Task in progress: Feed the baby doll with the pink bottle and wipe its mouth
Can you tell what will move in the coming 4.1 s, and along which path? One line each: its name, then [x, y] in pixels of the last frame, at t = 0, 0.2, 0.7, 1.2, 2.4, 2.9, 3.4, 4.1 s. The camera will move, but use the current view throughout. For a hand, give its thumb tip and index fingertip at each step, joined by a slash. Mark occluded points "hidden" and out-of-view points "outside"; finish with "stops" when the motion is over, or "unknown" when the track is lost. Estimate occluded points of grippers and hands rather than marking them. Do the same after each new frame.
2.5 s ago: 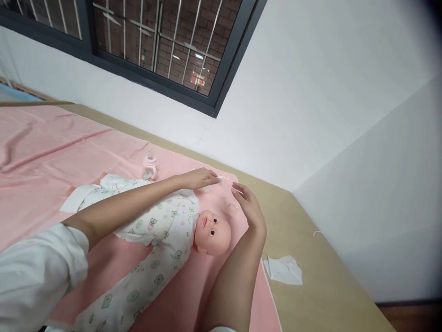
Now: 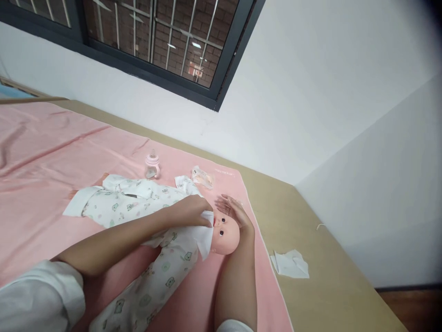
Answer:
white tissue: [204, 235] [205, 236] [204, 231] [206, 224] [207, 225] [205, 230] stops
left hand: [209, 225]/[202, 223] [209, 223]/[202, 222] [205, 217]/[202, 218] [206, 211]/[207, 214] [202, 210]/[209, 219] [201, 218]/[197, 223] [205, 220]/[199, 222] [203, 213]/[199, 217]

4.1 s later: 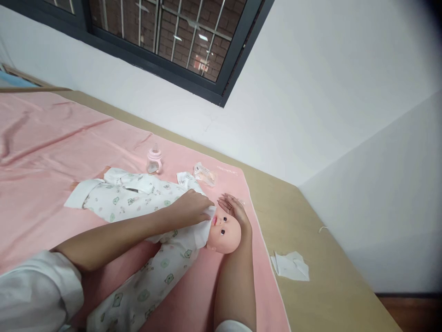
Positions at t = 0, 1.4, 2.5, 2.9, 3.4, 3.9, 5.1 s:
white tissue: [204, 229] [210, 224] [194, 184] [196, 183] [206, 174] [196, 164] [204, 169]
clear bottle cap: hidden hidden hidden hidden [229, 197] hidden [242, 200]
left hand: [204, 211]/[201, 215] [201, 212]/[215, 223] [197, 178]/[204, 185] [171, 149]/[183, 146] [145, 139]/[148, 134] [145, 148]/[144, 141] [152, 165]/[156, 153]
right hand: [226, 195]/[225, 194] [228, 195]/[226, 194] [209, 187]/[208, 173] [215, 176]/[214, 175] [214, 165]/[207, 162] [213, 164]/[208, 161] [245, 194]/[247, 193]

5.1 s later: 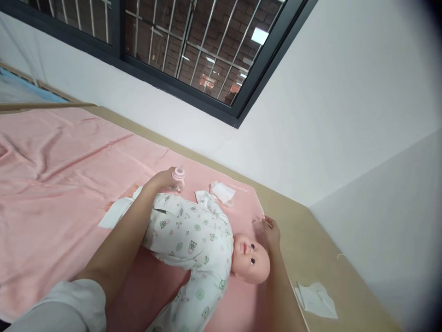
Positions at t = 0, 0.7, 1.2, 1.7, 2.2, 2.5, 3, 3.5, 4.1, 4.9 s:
pink baby bottle: [178, 179] [177, 179] [185, 171] [228, 202] [233, 209] [233, 211] [230, 213] [228, 213] [239, 209] [272, 225]
clear bottle cap: [259, 223] [261, 226] [272, 219] [268, 210] [254, 213] [254, 216] [249, 216] [246, 215] [257, 212] [283, 224]
left hand: [176, 186]/[179, 173] [180, 185]/[176, 172] [186, 179]/[187, 164] [224, 212]/[234, 194] [227, 218]/[238, 199] [226, 219]/[238, 202] [222, 221]/[235, 206] [219, 221]/[229, 207] [233, 217]/[243, 197] [198, 178]/[197, 172]
right hand: [263, 218]/[264, 216] [255, 220]/[263, 219] [265, 215]/[274, 213] [261, 213]/[269, 196] [248, 218]/[248, 199] [248, 220]/[249, 201] [239, 221]/[243, 202] [235, 222]/[240, 202] [250, 216]/[255, 200] [278, 222]/[282, 213]

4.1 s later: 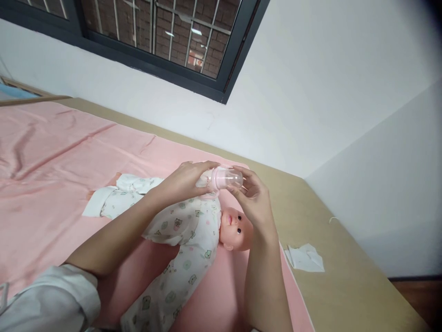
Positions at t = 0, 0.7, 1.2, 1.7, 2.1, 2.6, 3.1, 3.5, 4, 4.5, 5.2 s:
pink baby bottle: [216, 179] [261, 196] stops
clear bottle cap: [234, 179] [272, 193] [272, 192] [270, 188] stops
left hand: [213, 188]/[222, 167] [176, 155]/[177, 150] [167, 150]/[166, 146] [168, 151]/[166, 147] [169, 152]/[167, 148] [169, 153]/[167, 150] [159, 153]/[155, 156] [165, 156]/[155, 160] [171, 164]/[159, 162] [190, 175]/[178, 180] [199, 188]/[194, 193]
right hand: [228, 184]/[234, 168] [268, 192]/[273, 183] [258, 197]/[281, 187] unknown

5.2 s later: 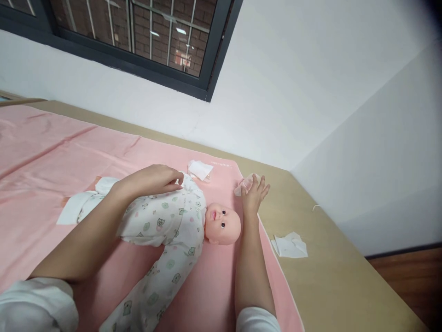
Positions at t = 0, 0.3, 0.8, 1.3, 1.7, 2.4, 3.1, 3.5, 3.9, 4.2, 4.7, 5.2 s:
pink baby bottle: [245, 186] [245, 189] [243, 182] [201, 175] [192, 179] [192, 179] [163, 156] [152, 152] [144, 149] [150, 164] [147, 163] [146, 163]
clear bottle cap: [254, 179] [253, 184] [258, 181] [220, 176] [208, 180] [207, 179] [272, 172] [240, 191] [239, 194] stops
left hand: [179, 185]/[175, 191] [180, 186]/[176, 191] [185, 180]/[184, 181] [199, 183]/[206, 163] [186, 184]/[198, 170] [185, 184]/[198, 171] [162, 165]/[168, 151] [157, 162]/[157, 146] [158, 158]/[148, 144] [154, 171]/[151, 156] [152, 169]/[146, 157] [143, 163]/[131, 143]
right hand: [244, 186]/[253, 176] [247, 184]/[254, 177] [246, 180]/[259, 172] [203, 179]/[217, 165] [191, 185]/[204, 167] [192, 185]/[205, 168] [255, 171]/[274, 162] [236, 194]/[244, 184] [234, 193]/[245, 187] [239, 191]/[245, 189] stops

